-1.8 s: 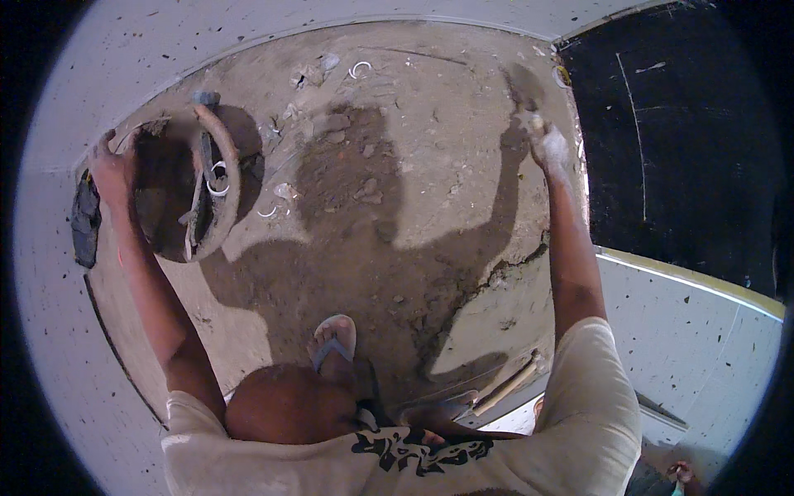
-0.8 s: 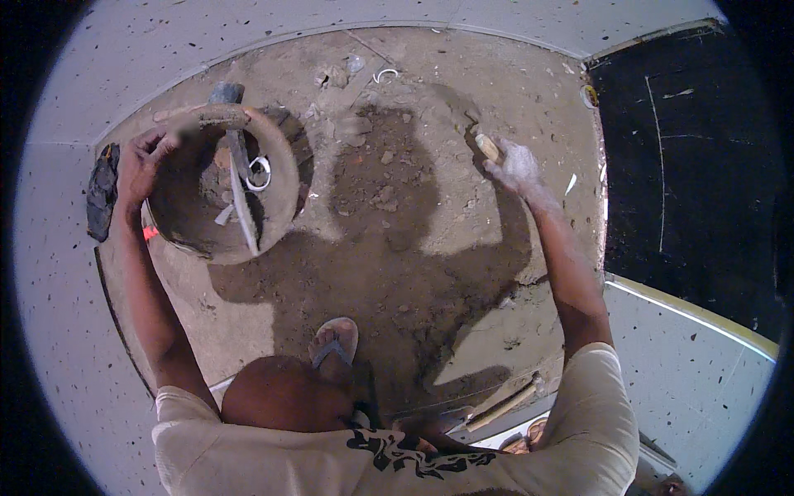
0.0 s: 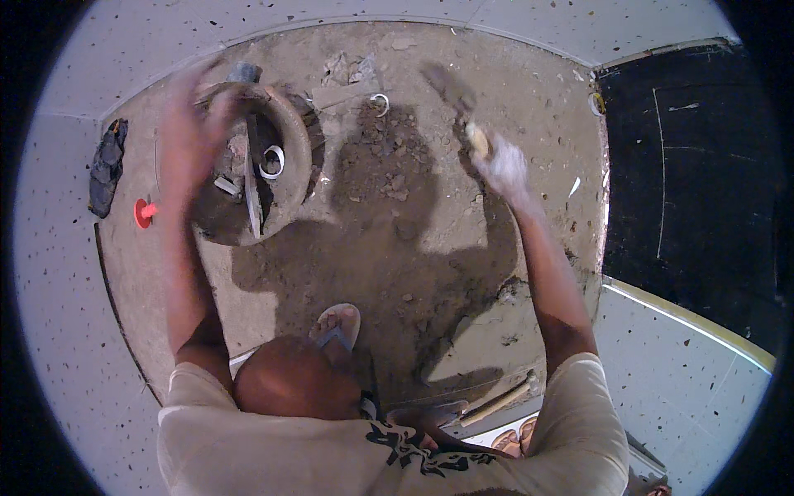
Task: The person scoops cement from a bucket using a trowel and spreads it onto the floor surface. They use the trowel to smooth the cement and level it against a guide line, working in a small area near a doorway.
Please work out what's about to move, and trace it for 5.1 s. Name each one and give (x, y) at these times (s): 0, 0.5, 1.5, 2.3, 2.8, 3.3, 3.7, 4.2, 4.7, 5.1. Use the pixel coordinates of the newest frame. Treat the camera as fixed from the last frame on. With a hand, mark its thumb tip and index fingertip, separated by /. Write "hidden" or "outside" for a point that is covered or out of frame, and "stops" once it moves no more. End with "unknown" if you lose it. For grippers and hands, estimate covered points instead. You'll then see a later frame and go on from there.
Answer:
cement-stained bucket: (248, 164) (248, 164) (248, 164) (248, 164) (244, 146) (197, 202) (186, 225) stops
wooden-handled trowel: (464, 115) (407, 111) (413, 199) (299, 188) (534, 213) (483, 157) (428, 182) (416, 134) (446, 187) (403, 228)
white plastic ring: (378, 104) (381, 104) (400, 203) (384, 246) (373, 278) stops
left hand: (237, 97)/(230, 61) (364, 83)/(317, 76) (403, 149)/(381, 136) (210, 151)/(175, 153) (195, 178)/(196, 182) (164, 248)/(168, 246) (235, 287)/(247, 273) (320, 151)/(298, 133) (351, 169)/(342, 144) (373, 184)/(362, 162)
right hand: (476, 152)/(486, 133) (426, 142)/(430, 116) (414, 228)/(416, 218) (324, 232)/(343, 184) (511, 232)/(525, 229) (477, 195)/(494, 183) (446, 210)/(455, 184) (431, 175)/(437, 151) (461, 226)/(469, 202) (407, 258)/(411, 245)

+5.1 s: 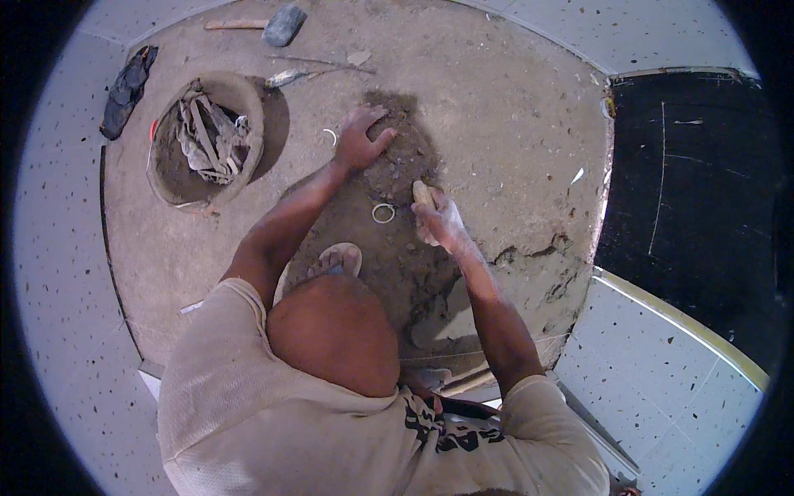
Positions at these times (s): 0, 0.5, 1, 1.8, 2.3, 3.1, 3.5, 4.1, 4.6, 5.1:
wooden-handled trowel: (414, 179) (391, 165) (310, 130) (427, 89) (435, 147) (474, 192) (393, 197) (255, 158) (428, 145) (456, 214)
thin metal rod: (323, 62) (323, 62) (323, 62) (308, 44) stops
left hand: (393, 133)/(385, 112) (371, 93)/(366, 79) (217, 138)/(202, 114) (356, 62)/(342, 42) (367, 59)/(356, 35) (364, 150)/(359, 118) (384, 151)/(384, 133) (198, 121)/(191, 99) (353, 224)/(327, 168) (373, 203)/(348, 146)
right hand: (415, 206)/(420, 196) (399, 207)/(398, 190) (331, 168)/(345, 134) (443, 125)/(450, 104) (459, 171)/(460, 145) (461, 230)/(464, 224) (390, 232)/(394, 219) (292, 205)/(302, 159) (435, 189)/(447, 164) (447, 257)/(452, 244)

